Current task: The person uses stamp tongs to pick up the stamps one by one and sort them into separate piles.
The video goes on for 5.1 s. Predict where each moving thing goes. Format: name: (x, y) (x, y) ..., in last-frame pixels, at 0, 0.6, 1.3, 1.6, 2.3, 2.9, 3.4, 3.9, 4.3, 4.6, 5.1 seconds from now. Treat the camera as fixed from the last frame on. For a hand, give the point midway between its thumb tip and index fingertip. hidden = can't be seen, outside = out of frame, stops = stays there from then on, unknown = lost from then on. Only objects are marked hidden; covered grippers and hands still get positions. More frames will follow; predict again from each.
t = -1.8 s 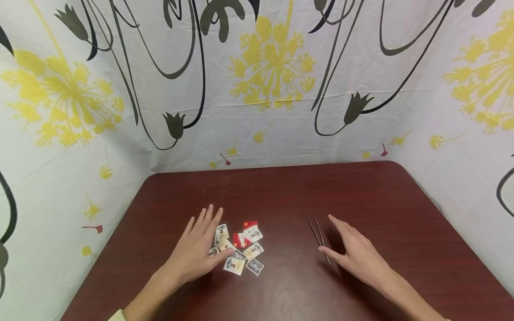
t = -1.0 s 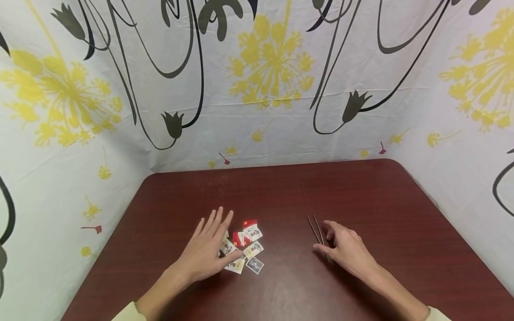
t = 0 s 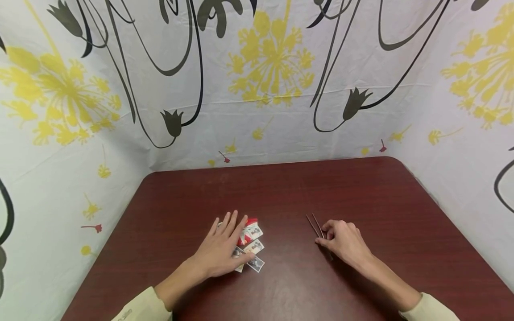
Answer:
metal stamp tongs: (320, 234) (320, 231) (321, 229) (319, 231) (309, 227) (301, 226) (297, 226) (290, 227) (285, 226) (282, 226) (281, 224)
right hand: (324, 236) (328, 237) (330, 235) (326, 235) (318, 231) (310, 229) (306, 229) (299, 229) (294, 229) (291, 228) (289, 226)

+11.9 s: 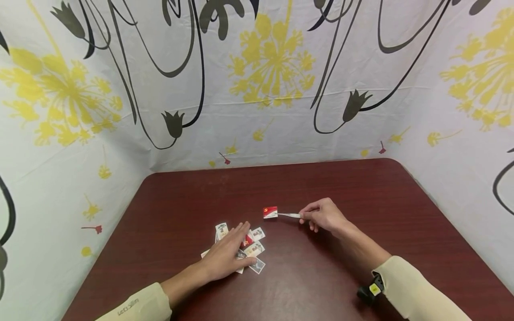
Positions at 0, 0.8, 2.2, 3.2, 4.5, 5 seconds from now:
metal stamp tongs: (296, 216) (315, 208) (326, 205) (328, 203) (322, 205) (308, 213)
red and white stamp: (271, 212) (290, 204) (302, 203) stops
right hand: (305, 215) (324, 208) (335, 205) (338, 203) (330, 207) (319, 215)

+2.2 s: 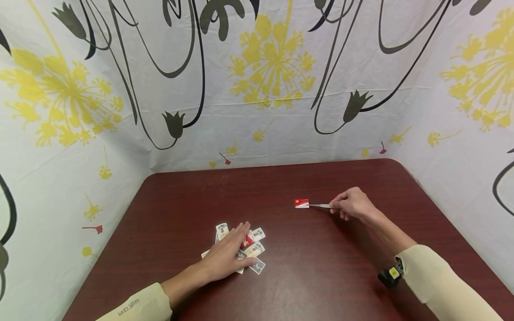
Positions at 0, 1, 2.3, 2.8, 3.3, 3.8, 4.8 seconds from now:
metal stamp tongs: (326, 206) (328, 204) (322, 206) (308, 214) (299, 220) (290, 226) (278, 234)
right hand: (336, 206) (338, 204) (330, 208) (319, 216) (311, 222) (302, 226) (288, 233)

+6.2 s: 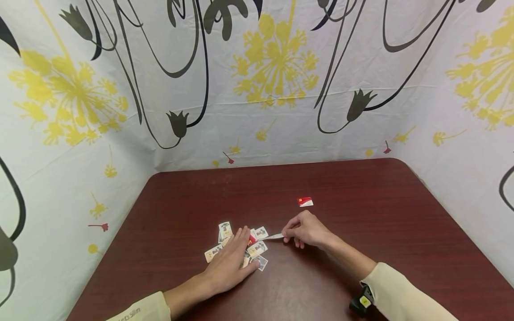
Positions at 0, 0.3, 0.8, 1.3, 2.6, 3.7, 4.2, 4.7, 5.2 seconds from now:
metal stamp tongs: (279, 236) (278, 236) (282, 233) (284, 235) (279, 226) (283, 225) stops
red and white stamp: (252, 237) (252, 237) (254, 236) (257, 236) (257, 237) (261, 232) stops
right hand: (288, 235) (288, 234) (290, 232) (294, 234) (288, 225) (291, 223) (293, 225) stops

